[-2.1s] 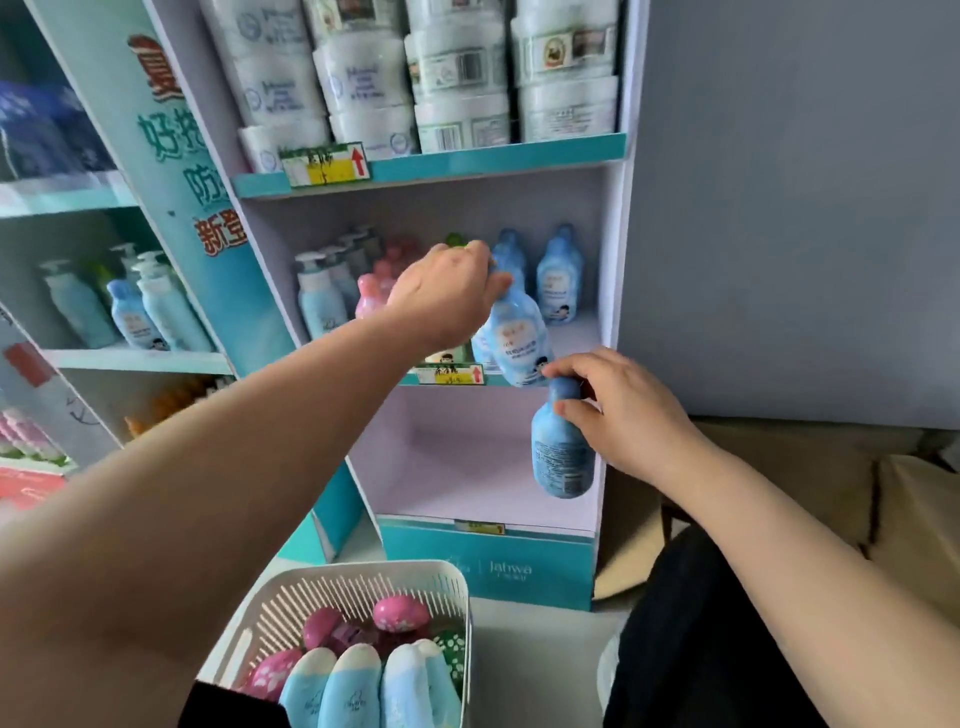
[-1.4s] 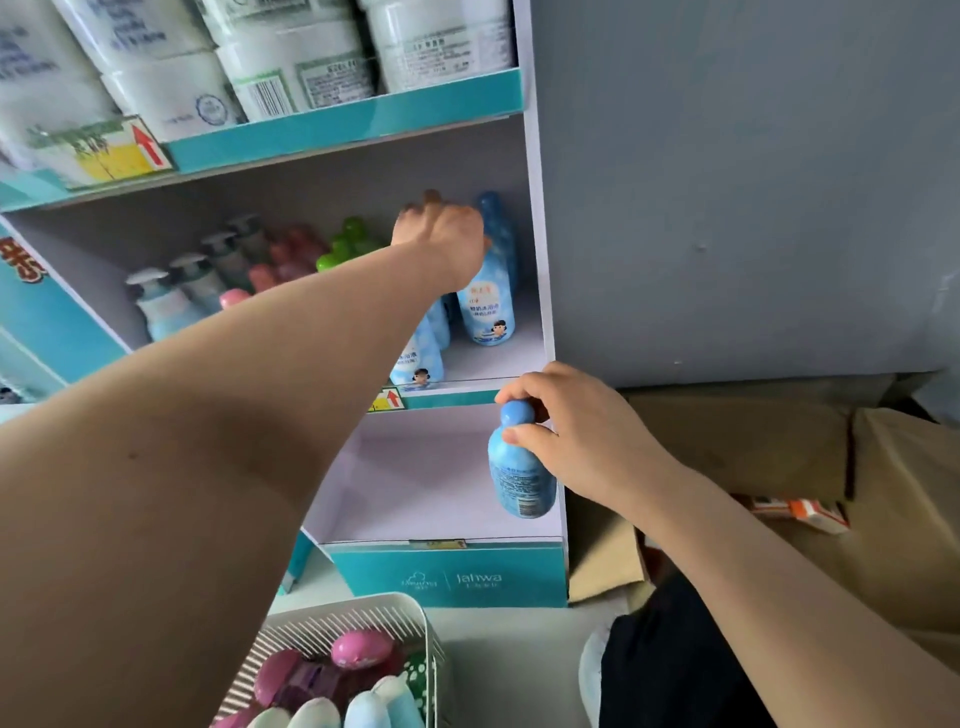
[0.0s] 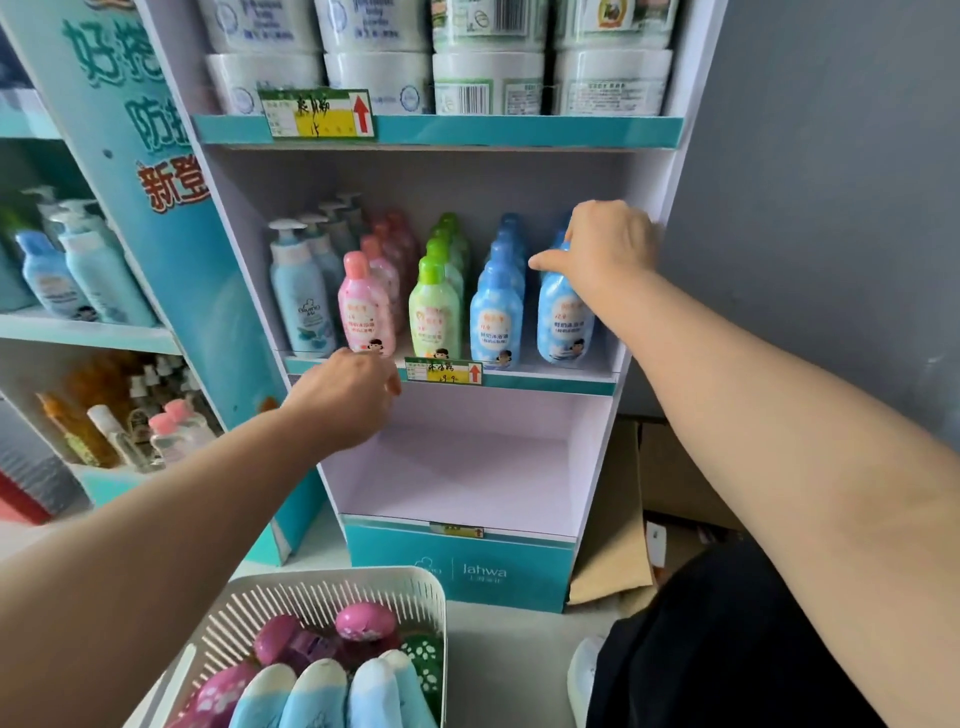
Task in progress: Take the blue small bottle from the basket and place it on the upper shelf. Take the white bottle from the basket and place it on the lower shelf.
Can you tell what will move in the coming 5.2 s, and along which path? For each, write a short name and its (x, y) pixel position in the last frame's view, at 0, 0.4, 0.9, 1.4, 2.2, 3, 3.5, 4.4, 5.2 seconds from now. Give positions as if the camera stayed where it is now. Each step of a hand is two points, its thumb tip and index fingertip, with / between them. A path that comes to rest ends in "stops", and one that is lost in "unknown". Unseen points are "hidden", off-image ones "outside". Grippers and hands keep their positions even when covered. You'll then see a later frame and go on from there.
white-capped pale blue bottle with green label: (374, 698) (374, 698) (374, 698) (374, 698) (374, 698) (374, 698) (374, 698) outside (375, 524)
white-capped light blue bottle: (315, 699) (315, 699) (315, 699) (315, 699) (315, 699) (315, 699) (315, 699) outside (305, 568)
left hand: (387, 385)/(400, 390) (405, 411)/(416, 415) (412, 440)/(418, 436) (417, 452)/(421, 444) (341, 469)/(351, 458) (258, 655)/(268, 648) (291, 688)/(284, 662) (314, 711)/(295, 647) (306, 559)/(289, 522)
right hand: (531, 257)/(577, 244) (558, 279)/(573, 250) (569, 275)/(587, 249) (567, 279)/(586, 249) (514, 383)/(498, 354) (403, 594)/(394, 584) (379, 667)/(368, 652) outside/(363, 668) (383, 523)/(388, 479)

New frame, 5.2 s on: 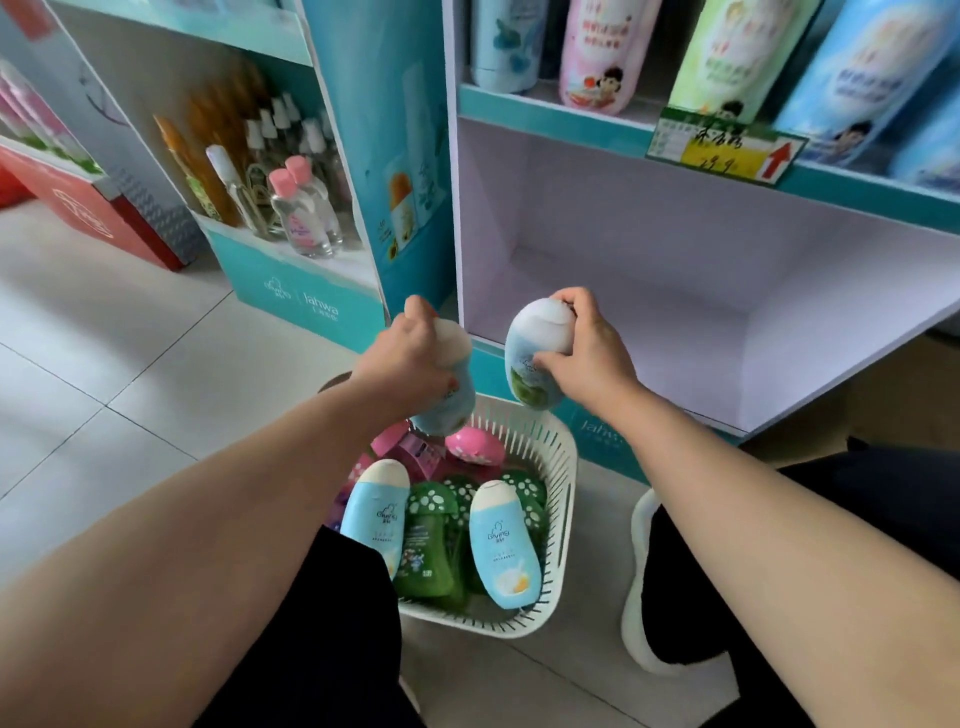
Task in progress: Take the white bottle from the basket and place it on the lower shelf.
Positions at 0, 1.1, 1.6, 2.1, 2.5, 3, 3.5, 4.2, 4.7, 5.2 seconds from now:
white-capped pale blue bottle with green label: (535, 354) (534, 273) (535, 243) (534, 228) (538, 228) (547, 208) stops
white-capped light blue bottle: (447, 383) (477, 356) (502, 342) (506, 338) (504, 345) (535, 294) (542, 270) (547, 257) (551, 256) (530, 245)
left hand: (449, 373)/(432, 325) (487, 348)/(468, 307) (502, 346)/(486, 305) (505, 346)/(491, 302) (508, 344)/(491, 302) (550, 271)/(519, 241) (537, 258)/(544, 224) (540, 237)/(539, 192) (539, 232)/(550, 190) (519, 267)/(537, 260)
right hand: (538, 356)/(554, 304) (546, 271)/(547, 227) (542, 239)/(559, 203) (542, 224)/(560, 187) (552, 234)/(581, 193) (575, 301)/(561, 289) (596, 298)/(584, 290) (590, 305)/(574, 299) (581, 306)/(566, 303) (560, 327)/(546, 322)

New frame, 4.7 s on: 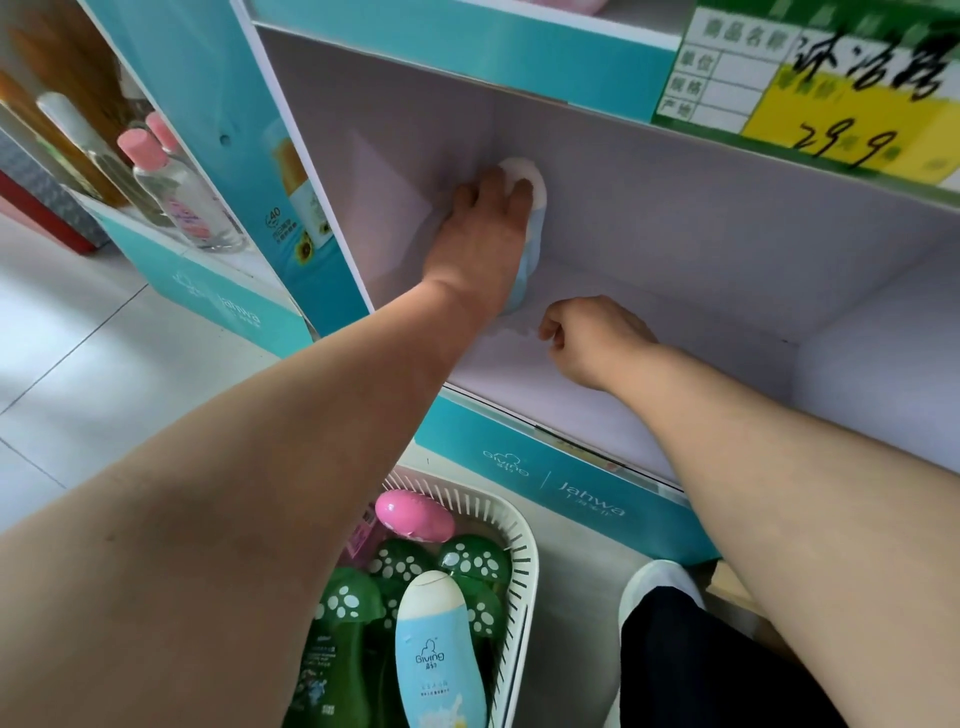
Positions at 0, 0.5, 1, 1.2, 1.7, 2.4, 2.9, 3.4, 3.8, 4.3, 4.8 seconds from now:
white-capped light blue bottle: (521, 263) (495, 237) stops
white-capped light blue bottle: (438, 657) (438, 657) (438, 657) (438, 657) (434, 679) (379, 657) (407, 479) (477, 314) (466, 300) (464, 295) (471, 289)
white-capped light blue bottle: (276, 644) (276, 644) (276, 644) (276, 644) (272, 645) (288, 656) (319, 526) (350, 462) (348, 453) (357, 449) (372, 446)
left hand: (498, 232)/(516, 166) (447, 300)/(482, 285) (278, 549)/(292, 521) (270, 551)/(295, 507) (278, 591)/(272, 524) (302, 646)/(291, 541) (327, 507)/(288, 448) (356, 452)/(312, 394) (356, 445)/(319, 382) (363, 445)/(326, 376) (376, 447)/(346, 375)
right hand: (560, 339)/(541, 331) (517, 386)/(500, 373) (456, 574)/(441, 562) (443, 600)/(429, 562) (417, 653)/(419, 577) (370, 677)/(368, 590) (408, 485)/(414, 400) (473, 307)/(504, 250) (465, 293)/(491, 244) (480, 291)/(502, 243) (481, 299)/(511, 279)

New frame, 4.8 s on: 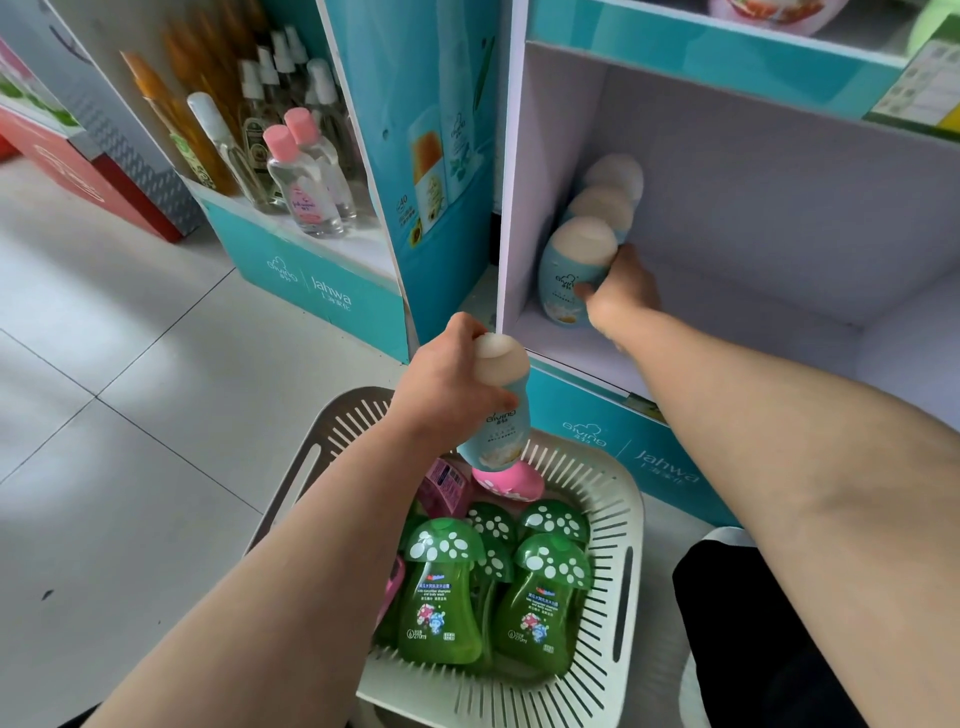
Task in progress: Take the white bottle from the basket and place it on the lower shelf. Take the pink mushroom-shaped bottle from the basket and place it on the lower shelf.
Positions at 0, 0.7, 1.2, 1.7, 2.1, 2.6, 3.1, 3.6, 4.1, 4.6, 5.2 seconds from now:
white-capped light blue bottle: (574, 270) (585, 247) stops
white-capped light blue bottle: (497, 404) (600, 336) (573, 318) (572, 310) (570, 309) (568, 305) (554, 298) stops
pink mushroom-shaped bottle: (510, 480) (510, 480) (510, 480) (510, 480) (510, 480) (510, 480) (510, 480) (502, 479) (494, 477) (488, 475) (483, 484)
pink mushroom-shaped bottle: (363, 593) (363, 593) (363, 593) (363, 593) (363, 593) (363, 593) (363, 593) (363, 593) (350, 586) (410, 474) (414, 453)
left hand: (518, 399)/(488, 337) (629, 334)/(610, 263) (573, 308)/(593, 260) (560, 269)/(582, 232) (554, 267)/(574, 228) (556, 301)/(578, 275) (350, 436)/(375, 421) (324, 535)/(313, 510) (339, 582)/(341, 505) (402, 476)/(394, 412) (413, 452)/(400, 393)
right hand: (583, 279)/(607, 261) (645, 345)/(639, 315) (658, 362)/(648, 336) (568, 350)/(582, 313) (569, 343)/(584, 308) (625, 390)/(610, 357) (531, 471)/(524, 455) (483, 486)/(468, 483) (516, 474)/(508, 460) (517, 498)/(485, 468) (506, 494)/(489, 470)

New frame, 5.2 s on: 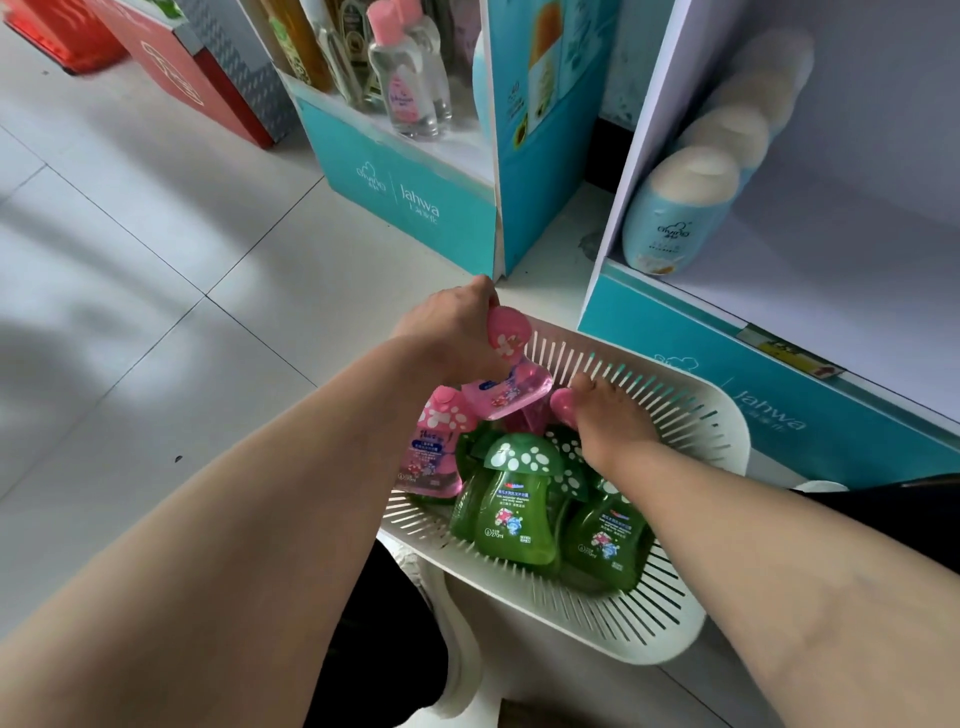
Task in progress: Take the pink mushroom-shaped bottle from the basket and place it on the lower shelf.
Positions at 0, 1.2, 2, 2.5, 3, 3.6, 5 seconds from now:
pink mushroom-shaped bottle: (566, 407) (888, 240) (845, 162) (836, 148) (831, 139) (874, 110) (874, 110)
pink mushroom-shaped bottle: (507, 365) (807, 301) (811, 285) (833, 285) (838, 281) (794, 276) (809, 181)
left hand: (510, 362)/(498, 302) (872, 290)/(859, 204) (807, 258)/(841, 208) (823, 268)/(877, 197) (818, 261)/(878, 196) (771, 242)/(789, 219) (660, 299)/(692, 289)
right hand: (592, 417)/(576, 393) (917, 227)/outside (897, 135)/(908, 73) (881, 122)/(877, 68) (882, 103)/(874, 56) (866, 243)/(817, 206) (884, 187)/(913, 121)

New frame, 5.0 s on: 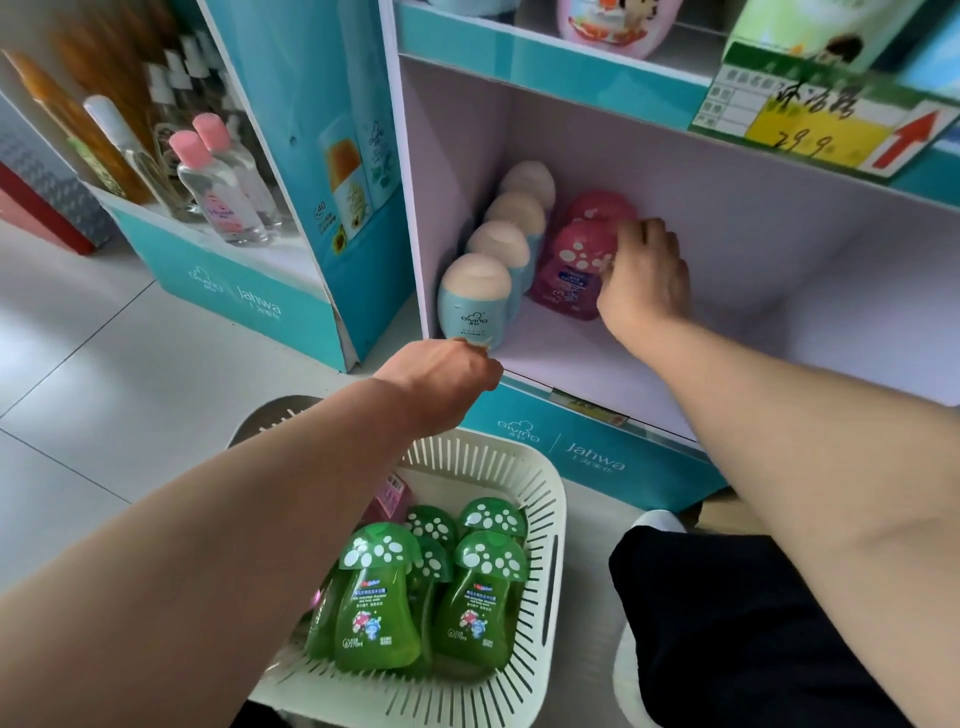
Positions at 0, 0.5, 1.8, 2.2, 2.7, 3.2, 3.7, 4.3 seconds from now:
pink mushroom-shaped bottle: (272, 535) (272, 535) (177, 423) (136, 465) (158, 470) (146, 417) (432, 436) (521, 386)
pink mushroom-shaped bottle: (389, 500) (389, 500) (389, 500) (346, 477) (350, 471) (367, 464) (541, 400) (576, 305)
left hand: (466, 379)/(494, 368) (286, 465)/(306, 453) (185, 418)/(155, 351) (126, 456)/(92, 413) (141, 465)/(125, 414) (146, 395)/(113, 337) (441, 436)/(419, 358) (543, 385)/(522, 321)
right hand: (614, 276)/(620, 230) (476, 452)/(436, 427) (395, 523)/(371, 526) (330, 493)/(350, 444) (330, 493)/(349, 445) (359, 490)/(348, 410) (560, 422)/(554, 335) (589, 306)/(593, 248)

